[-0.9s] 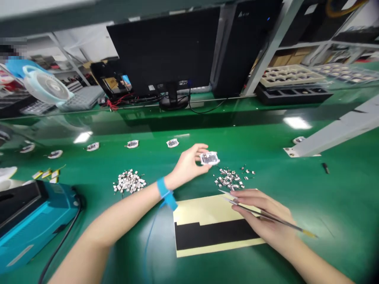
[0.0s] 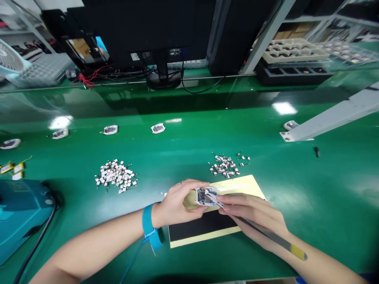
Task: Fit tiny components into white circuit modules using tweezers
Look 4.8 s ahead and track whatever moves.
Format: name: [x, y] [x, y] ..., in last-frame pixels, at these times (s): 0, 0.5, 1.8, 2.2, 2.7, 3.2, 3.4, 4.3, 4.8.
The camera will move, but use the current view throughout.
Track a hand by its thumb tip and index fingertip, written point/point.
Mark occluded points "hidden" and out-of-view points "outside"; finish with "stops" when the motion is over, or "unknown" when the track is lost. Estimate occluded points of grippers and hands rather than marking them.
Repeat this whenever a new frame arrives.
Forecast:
metal tweezers with yellow end: [258, 227] [254, 245] [255, 208] [260, 207] [259, 217] [255, 214] [252, 209] stops
left hand: [205, 206]/[209, 185] [207, 210]/[208, 204] [204, 210]/[206, 211] [208, 219]/[206, 208] [209, 218]/[203, 205] stops
right hand: [227, 214]/[223, 212] [229, 231]/[226, 229] [222, 213]/[225, 208] [227, 215]/[235, 208] [228, 219]/[230, 215] [226, 219]/[230, 215] [225, 216]/[230, 213] [224, 211]/[229, 207] [223, 212]/[226, 209]

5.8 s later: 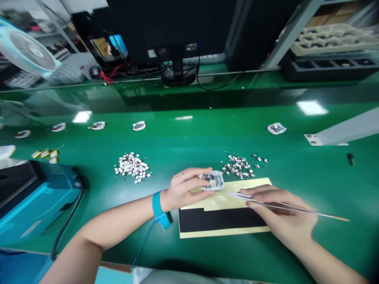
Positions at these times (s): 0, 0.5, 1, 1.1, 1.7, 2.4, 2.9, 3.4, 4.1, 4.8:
metal tweezers with yellow end: [287, 207] [276, 205] [311, 105] [278, 120] [267, 139] [247, 173] [240, 191] [251, 194] [250, 198] [248, 192]
white circuit module: [212, 181] [188, 124] [177, 123] stops
white circuit module: [276, 129] [276, 129] [276, 129] [276, 129] [215, 174] [206, 187] stops
left hand: [213, 193]/[209, 186] [193, 127]/[189, 127] [196, 159]/[201, 148] [200, 196]/[209, 185] [205, 193]/[210, 162] [207, 196]/[212, 176] [207, 198]/[209, 171] [208, 193]/[203, 192] [208, 198]/[203, 196] [208, 199]/[204, 197]
right hand: [247, 203]/[255, 202] [240, 201]/[244, 203] [292, 113]/[284, 115] [275, 117]/[271, 115] [219, 178]/[224, 176] [231, 175]/[230, 185] [220, 197]/[216, 192] [224, 196]/[226, 191] [222, 200]/[222, 196] [220, 196]/[224, 193]

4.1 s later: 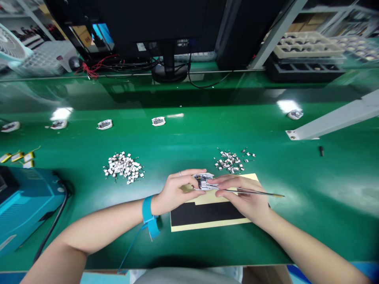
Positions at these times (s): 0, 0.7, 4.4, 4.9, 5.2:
metal tweezers with yellow end: [244, 191] [242, 185] [249, 174] [236, 182] [243, 182]
right hand: [217, 194]/[218, 190] [215, 191]/[220, 188] outside/[376, 69] [223, 188]/[226, 181] [221, 186]/[226, 180]

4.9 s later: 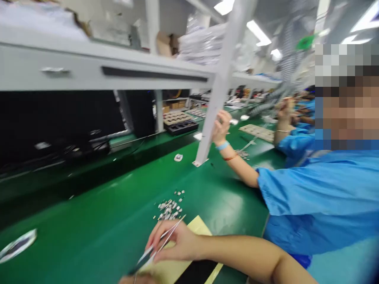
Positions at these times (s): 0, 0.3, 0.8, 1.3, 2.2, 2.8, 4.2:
metal tweezers with yellow end: [161, 241] [167, 235] [164, 241] [163, 236] [166, 239] [169, 243] [173, 247]
white circuit module: hidden [144, 255] [140, 257] [140, 260] [139, 260] [140, 264] [139, 267]
left hand: [158, 259]/[161, 240] [143, 269]/[136, 259] [143, 275]/[135, 264] [143, 280]/[138, 275] [142, 280]/[136, 280] [143, 281]/[136, 271] outside/[132, 268]
right hand: [152, 257]/[152, 247] [154, 255]/[154, 245] [151, 262]/[149, 253] [151, 259]/[150, 249] [150, 262]/[149, 254] [154, 267]/[146, 261] [159, 269]/[149, 268]

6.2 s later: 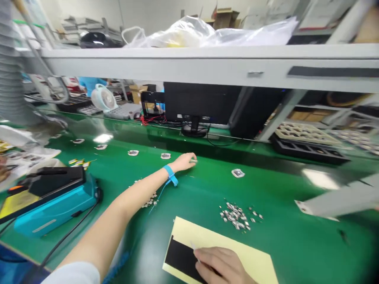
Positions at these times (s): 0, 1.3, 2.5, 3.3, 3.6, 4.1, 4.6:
metal tweezers with yellow end: hidden [236, 242] [238, 249] [237, 245] [239, 243] [241, 252] [240, 252]
white circuit module: [193, 160] [164, 157] stops
white circuit module: [238, 173] [199, 224] [203, 226] stops
left hand: [197, 162]/[198, 158] [200, 240]/[203, 210] [202, 241]/[196, 237] [202, 240]/[199, 240] [202, 243]/[201, 237] stops

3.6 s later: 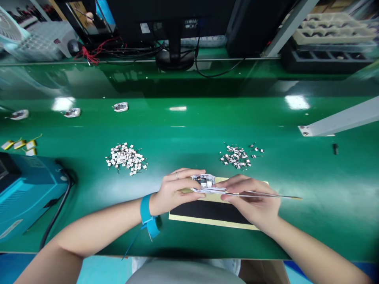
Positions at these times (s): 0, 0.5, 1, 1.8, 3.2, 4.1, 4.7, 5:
metal tweezers with yellow end: [252, 194] [254, 202] [252, 201] [251, 202] [254, 209] [222, 206] [212, 212] [209, 200]
white circuit module: [204, 183] [203, 184] [203, 184] [203, 185] [203, 188] [173, 110] [167, 107] [167, 107]
left hand: [204, 197]/[202, 192] [204, 198]/[199, 189] [206, 198]/[200, 190] [205, 201]/[202, 185] [204, 201]/[200, 191] [177, 105]/[176, 100] [132, 161]/[136, 152] [147, 160]/[145, 157]
right hand: [222, 196]/[228, 194] [221, 202]/[221, 198] [221, 201]/[220, 199] [221, 200]/[222, 201] [222, 203]/[221, 205] [222, 200]/[204, 194] [230, 210]/[214, 203] [225, 200]/[221, 206]

